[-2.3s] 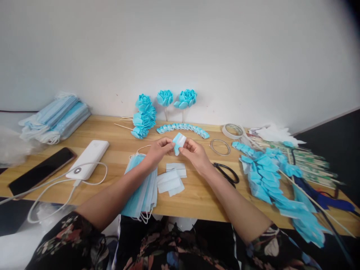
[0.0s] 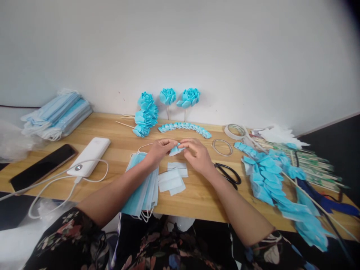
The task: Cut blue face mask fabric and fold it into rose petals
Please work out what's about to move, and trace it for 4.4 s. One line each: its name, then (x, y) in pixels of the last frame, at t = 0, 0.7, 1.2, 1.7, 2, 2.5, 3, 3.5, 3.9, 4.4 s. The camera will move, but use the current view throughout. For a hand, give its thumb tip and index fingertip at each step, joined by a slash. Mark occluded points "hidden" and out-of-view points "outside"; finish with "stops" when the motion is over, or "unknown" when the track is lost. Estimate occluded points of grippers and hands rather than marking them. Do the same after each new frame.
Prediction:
small folded blue mask fabric piece: (176, 150) (180, 149) (184, 145) (183, 145) (183, 145) (186, 142) (184, 143) (184, 143) (183, 144) (187, 152)
left hand: (179, 142)/(177, 148) (180, 142)/(178, 148) (182, 144)/(180, 149) (182, 147)/(178, 150) (182, 148)/(178, 152) (180, 142)/(178, 148) (181, 143)/(177, 150) (180, 141)/(178, 150) (184, 147)/(179, 153) (186, 153)/(179, 159)
right hand: (186, 150)/(179, 148) (180, 148)/(182, 152) (185, 145)/(188, 152) (190, 140)/(188, 150) (183, 145)/(185, 149) (188, 141)/(189, 147) (185, 143)/(186, 148) (185, 143)/(186, 148) (184, 145)/(185, 150) (182, 147)/(183, 150)

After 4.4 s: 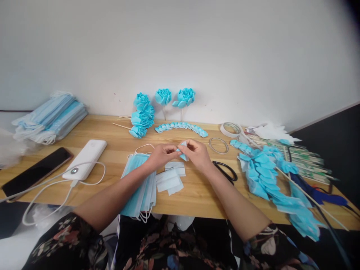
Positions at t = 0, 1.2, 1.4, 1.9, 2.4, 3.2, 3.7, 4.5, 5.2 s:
small folded blue mask fabric piece: (183, 151) (176, 141) (176, 141) (177, 142) (179, 143) (179, 151) (177, 149) (177, 148) (176, 146)
left hand: (183, 153)/(177, 159) (179, 145)/(173, 150) (179, 146)/(174, 151) (179, 146)/(174, 152) (181, 147)/(175, 153) (181, 154)/(175, 158) (181, 150)/(176, 155) (180, 148)/(176, 154) (179, 147)/(175, 152)
right hand: (179, 147)/(179, 149) (180, 146)/(181, 146) (180, 146)/(182, 147) (180, 146)/(178, 139) (181, 146)/(180, 148) (179, 148)/(178, 147) (182, 146)/(175, 146) (185, 146)/(173, 145) (183, 143)/(182, 150)

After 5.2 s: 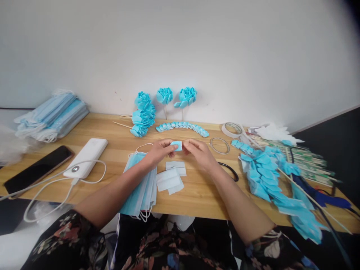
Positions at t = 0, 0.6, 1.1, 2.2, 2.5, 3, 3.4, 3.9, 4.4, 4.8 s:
right hand: (184, 143)/(183, 150) (184, 144)/(183, 142) (181, 146)/(183, 148) (185, 142)/(180, 145) (183, 145)/(182, 148) stops

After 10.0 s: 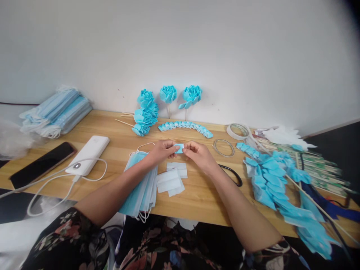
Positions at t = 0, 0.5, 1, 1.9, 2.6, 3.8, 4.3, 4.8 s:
small white tape piece: hidden hidden hidden hidden (202, 155) (185, 149) (183, 150) (183, 150)
right hand: (182, 149)/(184, 151) (181, 148)/(185, 152) (182, 146)/(187, 152) (184, 146)/(185, 151) (218, 158)/(214, 155) (191, 150)/(183, 149) (190, 151)/(182, 150) (187, 151)/(181, 150)

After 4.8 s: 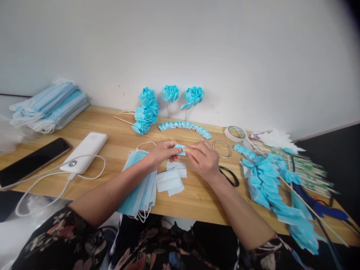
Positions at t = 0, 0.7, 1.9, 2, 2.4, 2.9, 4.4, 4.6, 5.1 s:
small white tape piece: hidden hidden hidden hidden (202, 156) (202, 156) (194, 143) (193, 143) (192, 147)
right hand: (189, 151)/(183, 150) (193, 148)/(187, 138) (187, 152)/(184, 140) (188, 152)/(184, 140) (218, 153)/(213, 147) (210, 157)/(205, 157) (201, 145)/(197, 148) (197, 144)/(195, 147) (199, 150)/(195, 152)

